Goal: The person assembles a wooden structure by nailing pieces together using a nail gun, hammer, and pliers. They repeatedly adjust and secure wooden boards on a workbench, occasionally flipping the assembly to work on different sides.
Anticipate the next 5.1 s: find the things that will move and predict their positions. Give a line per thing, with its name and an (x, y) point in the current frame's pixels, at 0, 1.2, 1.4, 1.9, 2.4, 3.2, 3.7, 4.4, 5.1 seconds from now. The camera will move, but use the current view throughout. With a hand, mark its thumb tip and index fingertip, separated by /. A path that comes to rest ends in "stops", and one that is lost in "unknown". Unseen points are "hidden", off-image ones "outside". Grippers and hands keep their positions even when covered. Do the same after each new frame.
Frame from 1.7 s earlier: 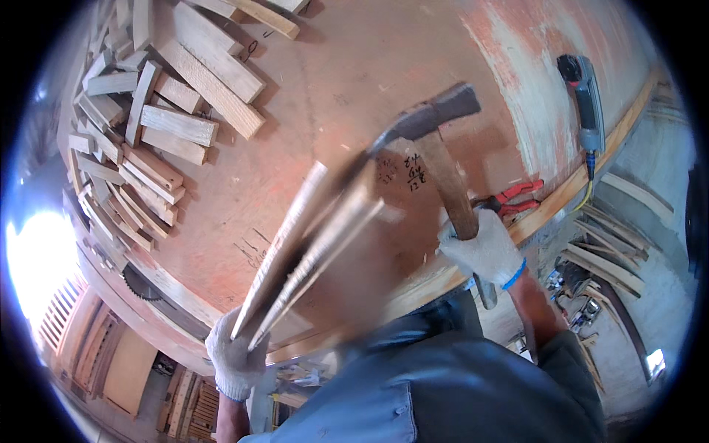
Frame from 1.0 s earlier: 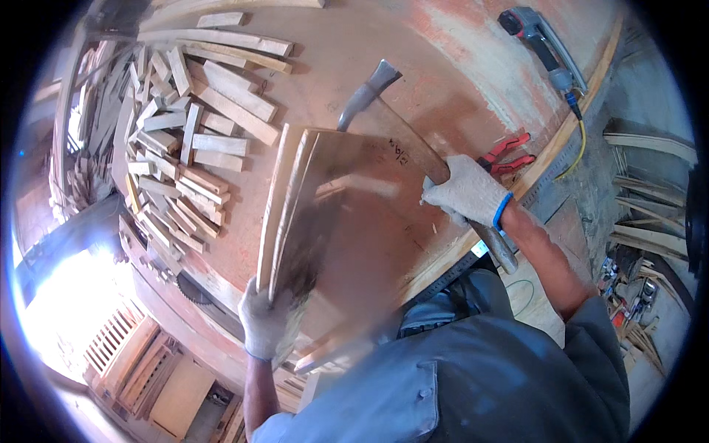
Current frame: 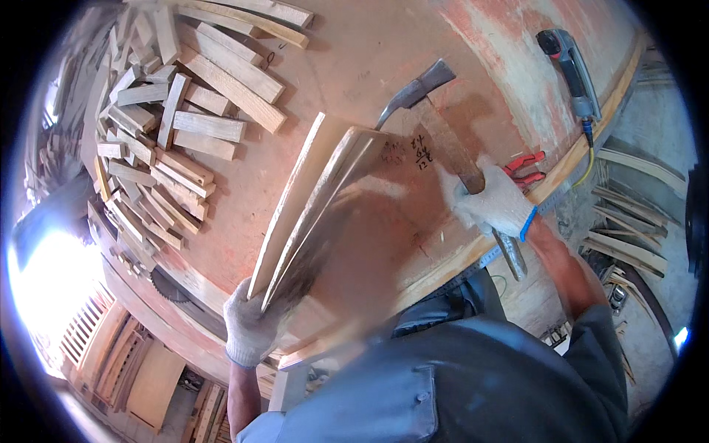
claw hammer with wooden handle: (449, 147) (440, 140) (442, 151) (419, 154) (441, 131) (503, 204) (476, 216) (447, 205) (441, 182)
pale curved board with two slots: (290, 199) (247, 189) (245, 185) (248, 188) (194, 211) (339, 264) (295, 272) (274, 265) (285, 267)
stained dark curved board with two slots: (316, 221) (289, 235) (289, 237) (302, 243) (263, 248) (307, 265) (279, 273) (240, 253) (264, 260)
left hand: (281, 301)/(276, 284) (262, 274)/(257, 265) (258, 265)/(256, 261) (263, 263)/(261, 261) (236, 300)/(234, 292) (268, 343)/(269, 337) (267, 354)/(252, 350) (253, 300)/(238, 288) (274, 294)/(267, 274)
right hand: (459, 197)/(465, 183) (438, 181)/(450, 182) (428, 191)/(446, 193) (416, 193)/(421, 196) (421, 144)/(429, 158) (493, 232)/(494, 235) (465, 251)/(464, 251) (422, 258)/(427, 252) (436, 248)/(453, 229)

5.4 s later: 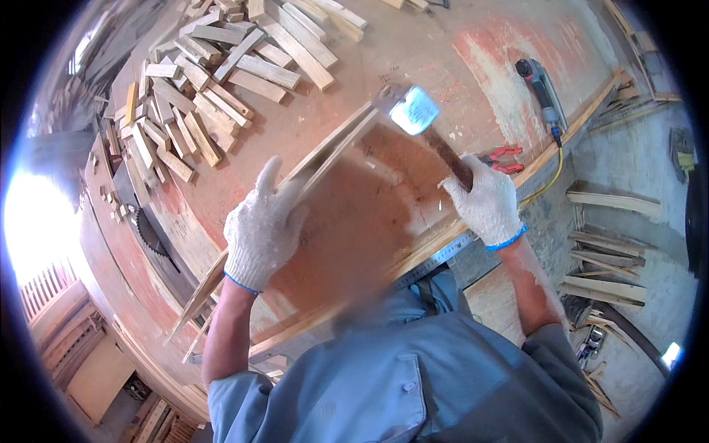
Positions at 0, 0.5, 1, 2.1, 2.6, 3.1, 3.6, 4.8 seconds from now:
claw hammer with wooden handle: (435, 142) (424, 155) (361, 125) (439, 149) (421, 125) (389, 108) (414, 114) (425, 108)
red-handled pliers: (501, 161) (501, 161) (501, 161) (501, 161) (501, 161) (501, 161) (501, 161) (487, 170)
pale curved board with two slots: (310, 186) (312, 191) (280, 184) (307, 181) (288, 174) (275, 162) (272, 173) (327, 199)
stained dark curved board with two slots: (295, 175) (298, 180) (260, 137) (288, 167) (263, 141) (247, 110) (252, 115) (250, 154)
left hand: (297, 208)/(297, 184) (308, 215)/(308, 190) (269, 178)/(273, 146) (296, 205)/(293, 182) (269, 178)/(273, 150) (250, 155)/(251, 134) (250, 151)/(252, 126) (317, 147)/(307, 157)
right hand: (445, 182)/(457, 172) (427, 194)/(434, 191) (375, 166)/(386, 160) (420, 191)/(423, 197) (407, 160)/(413, 159) (375, 136)/(377, 144) (402, 146)/(403, 149) (490, 178)/(499, 165)

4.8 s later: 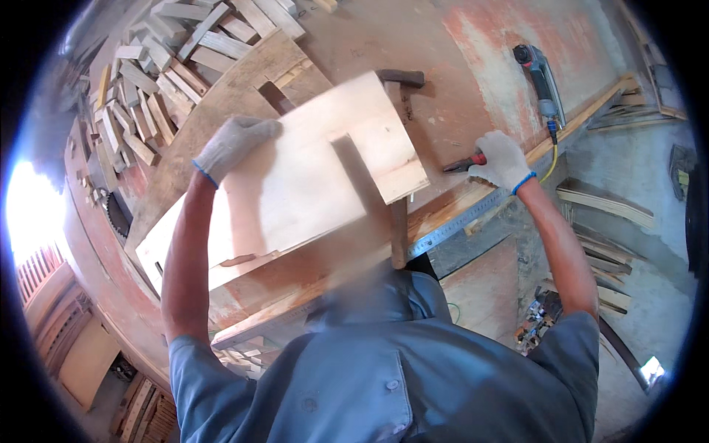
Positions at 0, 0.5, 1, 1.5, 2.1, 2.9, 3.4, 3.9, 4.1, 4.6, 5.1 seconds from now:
red-handled pliers: (470, 162) (452, 207) (440, 206) (419, 184) (418, 171) (418, 166) (410, 157) (435, 142) (426, 162) (413, 165) (415, 158)
pale curved board with two slots: (290, 183) (277, 189) stops
left hand: (276, 128)/(268, 139) (419, 212)/(413, 183) (443, 187)/(440, 188) (349, 161)/(347, 136) (349, 161)/(347, 135) (356, 156)/(352, 134) (354, 145)/(349, 122) (353, 146)/(349, 122) (348, 148)/(346, 122) (341, 153)/(339, 126) (338, 154)/(336, 127)
right hand: (473, 170)/(484, 157) (455, 220)/(453, 223) (434, 251)/(421, 245) (441, 227)/(423, 221) (440, 207)/(423, 213) (432, 199)/(443, 196) (417, 187)/(434, 181) (435, 172)/(418, 174) (435, 192)/(419, 189) (434, 192)/(412, 191) (439, 178)/(412, 193)

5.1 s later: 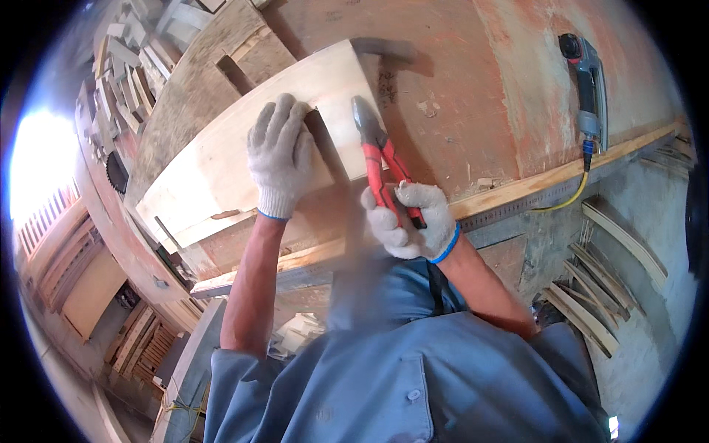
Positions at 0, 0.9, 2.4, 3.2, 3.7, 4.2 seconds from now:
claw hammer with wooden handle: (377, 52) (377, 52) (377, 52) (377, 52) (377, 52) (509, 117)
red-handled pliers: (379, 155) (396, 133) (367, 159) (480, 118) stops
pale curved board with two slots: (246, 153) (246, 153) (246, 153) (274, 188) (277, 192) (311, 156)
left hand: (302, 134)/(300, 104) (309, 130)/(305, 103) (318, 129)/(310, 101) (223, 155)/(221, 160) (199, 172)/(206, 179) (241, 115)/(247, 124)
right hand: (408, 185)/(367, 198) (413, 177)/(420, 185) (381, 192)/(375, 190) (399, 199)/(384, 199) (382, 133)/(365, 139) (501, 173)/(496, 177)

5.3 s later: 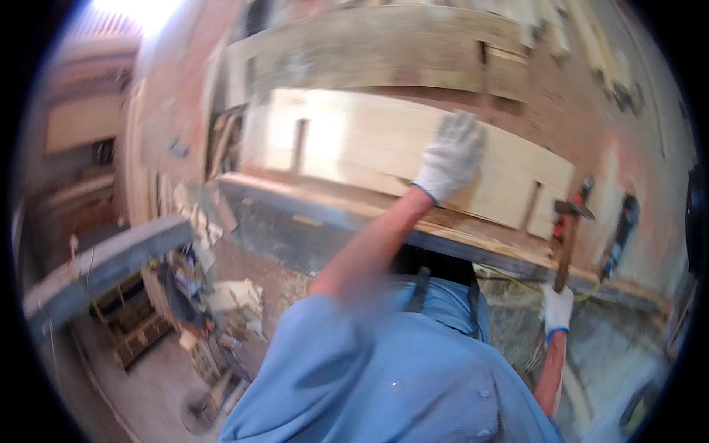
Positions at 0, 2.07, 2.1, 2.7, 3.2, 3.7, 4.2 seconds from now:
claw hammer with wooden handle: (568, 244) (465, 193) (463, 191) (447, 185) (413, 175) (350, 258) (350, 258)
pale curved board with two slots: (404, 155) (457, 172) stops
stained dark curved board with two slots: (388, 50) (388, 50) (388, 50) (378, 50) (401, 66) (379, 79) (378, 95)
left hand: (475, 152)/(476, 130) (241, 115)/(238, 110) (234, 110)/(230, 106) (226, 85)/(235, 82) (226, 132)/(227, 110) (220, 151)/(212, 122) (203, 165)/(216, 147)
right hand: (546, 285)/(546, 292) (510, 249)/(513, 257) (510, 248)/(512, 256) (502, 252)/(504, 259) (500, 252)/(509, 256) (554, 243)/(568, 247) (570, 217)/(589, 207)

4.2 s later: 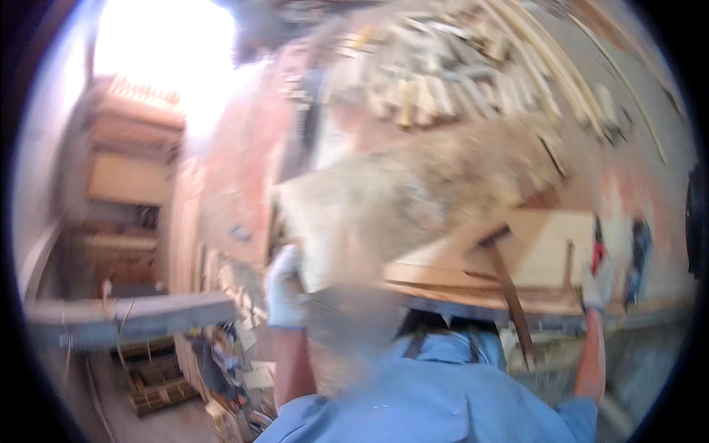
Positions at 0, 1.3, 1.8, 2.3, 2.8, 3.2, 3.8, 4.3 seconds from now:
red-handled pliers: (598, 246) (457, 377) (348, 307) (365, 305) (387, 296) (375, 298) (402, 303) (539, 288)
stained dark curved board with two slots: (415, 199) (425, 198) (427, 206) (428, 206) (436, 211) (438, 215) (439, 219) (435, 231)
left hand: (286, 252)/(295, 240) (314, 241)/(328, 230) (313, 245)/(343, 236) (313, 254)/(353, 243) (323, 261)/(351, 243) (329, 266)/(357, 252) (332, 275)/(362, 264) (331, 268)/(352, 256)
right hand: (589, 264)/(604, 248) (440, 355)/(441, 316) (359, 343)/(358, 313) (365, 339)/(366, 314) (440, 329)/(440, 287) (437, 329)/(433, 285) (445, 325)/(446, 288) (549, 300)/(539, 296)

